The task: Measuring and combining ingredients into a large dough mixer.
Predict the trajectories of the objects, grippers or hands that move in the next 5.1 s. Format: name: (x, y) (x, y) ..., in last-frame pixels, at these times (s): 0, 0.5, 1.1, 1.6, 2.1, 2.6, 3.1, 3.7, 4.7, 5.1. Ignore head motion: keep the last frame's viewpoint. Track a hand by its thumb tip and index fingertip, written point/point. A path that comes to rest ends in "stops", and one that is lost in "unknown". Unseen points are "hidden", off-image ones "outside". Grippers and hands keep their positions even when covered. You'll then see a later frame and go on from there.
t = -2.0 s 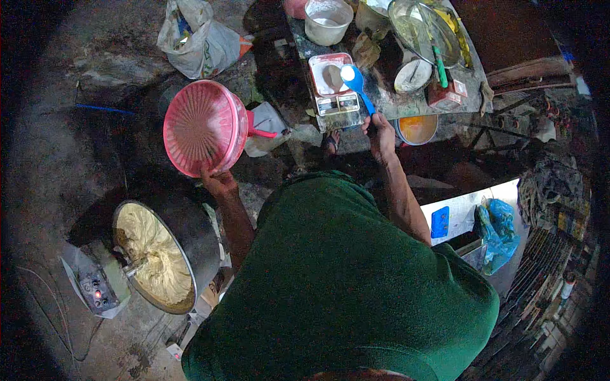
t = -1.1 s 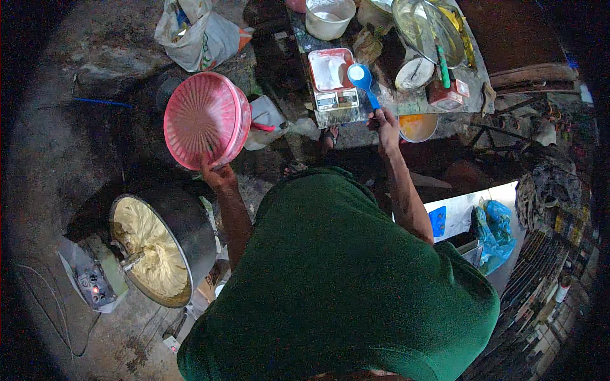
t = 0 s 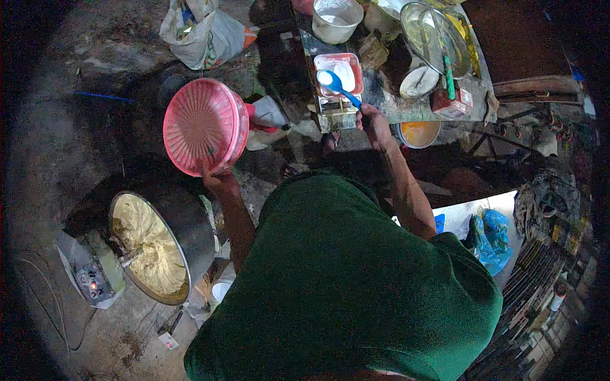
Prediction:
pink round ribbed lid: (203, 127) (204, 125) (206, 126) (206, 125) (200, 129) (206, 130) (210, 146) (208, 118) (207, 129) (206, 126)
blue plastic spoon: (336, 87) (354, 74) (349, 78) (347, 79) (347, 66) outside outside (360, 37) (357, 84) (359, 87)
left hand: (204, 164)/(201, 153) (206, 163)/(207, 153) (210, 161)/(208, 150) (206, 161)/(206, 152) (212, 170)/(205, 160) (216, 170)/(213, 159) (240, 181)/(225, 178) (209, 158)/(213, 147) (206, 164)/(209, 155) (204, 161)/(207, 155)
right hand: (364, 108)/(359, 110) (373, 97)/(368, 94) (364, 101)/(362, 96) (362, 104)/(360, 100) (369, 92)/(362, 91) outside outside (384, 64)/(380, 59) (363, 112)/(364, 99) (364, 109)/(366, 102)

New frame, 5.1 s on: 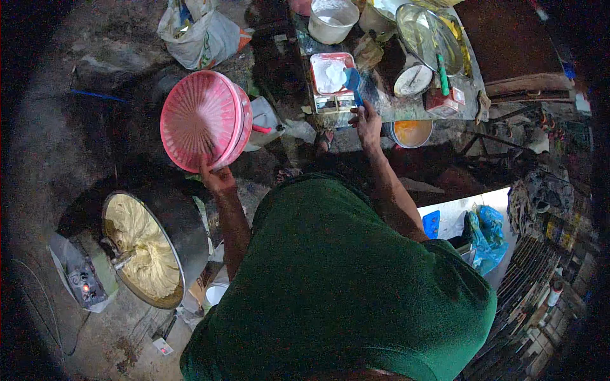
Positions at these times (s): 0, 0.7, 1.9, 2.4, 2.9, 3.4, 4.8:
pink round ribbed lid: (203, 121) (210, 110) (202, 119) (220, 103) outside outside outside
blue plastic spoon: (355, 86) (373, 87) (343, 62) outside outside (338, 18) hidden
red square plastic tray: (333, 74) (333, 74) (333, 74) (333, 74) (333, 74) (333, 74) (335, 159)
left hand: (200, 158)/(203, 152) (204, 150)/(206, 142) (214, 151)/(212, 143) (225, 155)/(220, 149) outside outside (311, 153)/(310, 141)
right hand: (360, 107)/(361, 100) (388, 115)/(381, 110) (381, 91)/(373, 89) outside (353, 21)/(351, 14) (349, 42)/(343, 39) (334, 243)/(333, 237)

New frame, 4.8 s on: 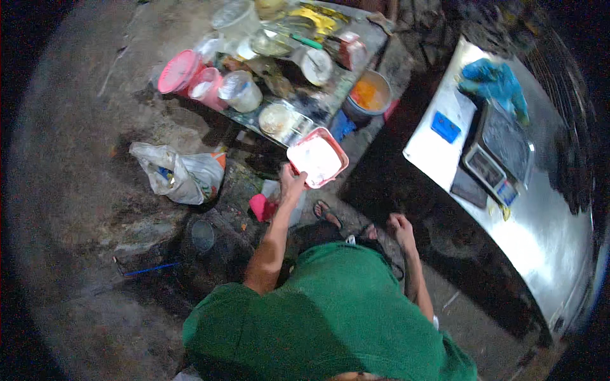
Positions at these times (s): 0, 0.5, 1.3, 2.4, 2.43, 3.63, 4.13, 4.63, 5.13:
red square plastic tray: (317, 158) (419, 229) (418, 334) (370, 346) (369, 347) (355, 368) (414, 315) (405, 185) (332, 182)
left hand: (306, 173)/(299, 167) (396, 217)/(399, 206) (433, 249)/(432, 243) (433, 227)/(434, 221) (433, 227)/(433, 222) (419, 230)/(413, 228) (353, 208)/(356, 201) (353, 178)/(355, 179) (314, 188)/(322, 188)
right hand: (391, 216)/(387, 214) (424, 236)/(417, 233) (402, 331)/(406, 326) (363, 339)/(361, 346) (362, 339)/(360, 347) (358, 362)/(358, 364) (407, 319)/(404, 313) (422, 192)/(411, 191) (348, 165)/(342, 171)

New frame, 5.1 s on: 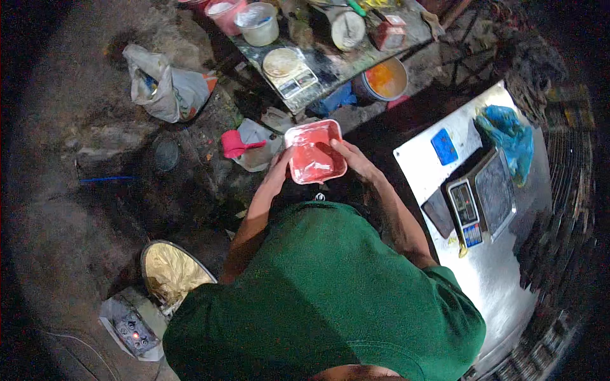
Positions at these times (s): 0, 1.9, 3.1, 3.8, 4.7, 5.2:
red square plastic tray: (315, 151) (259, 55) (275, 60) stops
left hand: (293, 149)/(301, 152) (245, 75)/(249, 80) (262, 78)/(264, 82) (262, 79)/(267, 84) (243, 108)/(249, 104) (256, 169)/(263, 165)
right hand: (338, 141)/(329, 143) (315, 85)/(308, 83) (304, 71)/(305, 67) (337, 85)/(336, 86) (318, 87)/(318, 88) (323, 97)/(311, 87)

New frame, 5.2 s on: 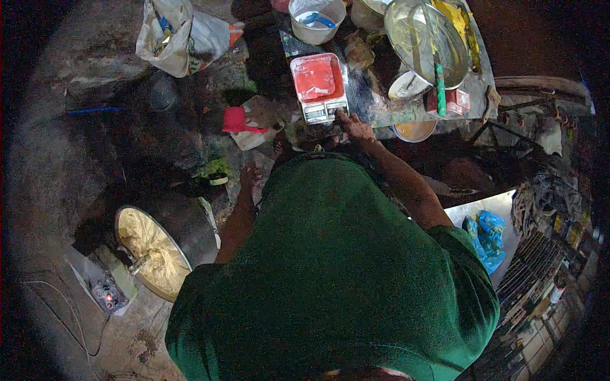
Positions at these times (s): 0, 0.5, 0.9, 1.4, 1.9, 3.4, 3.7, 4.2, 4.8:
brown-gold foil packet: (358, 51) (358, 51) (376, 50) (387, 108) (340, 137) (330, 110) stops
left hand: (251, 159)/(259, 157) (247, 148)/(253, 147) (244, 165)/(253, 163) (277, 113)/(279, 103) (342, 110)/(354, 104) (339, 132)/(342, 119) (341, 127)/(343, 110) (340, 128)/(343, 123) (341, 131)/(339, 126)
right hand: (349, 128)/(343, 111) (368, 103)/(368, 93) (367, 55)/(381, 46) (394, 112)/(402, 100) (373, 107)/(376, 107) (356, 74)/(361, 65) (358, 76)/(362, 66) (357, 75)/(360, 65) (353, 72)/(357, 65)

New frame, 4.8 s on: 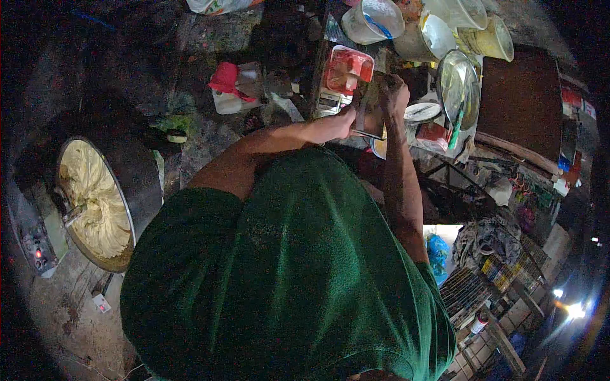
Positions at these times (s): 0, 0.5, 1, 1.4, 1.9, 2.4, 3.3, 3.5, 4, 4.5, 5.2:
left hand: (348, 127)/(351, 121) (352, 130)/(355, 124) (342, 127)/(344, 117) (339, 124)/(343, 111) (351, 126)/(351, 121) (359, 135)/(355, 125) (352, 131)/(353, 125) (346, 131)/(353, 119) stops

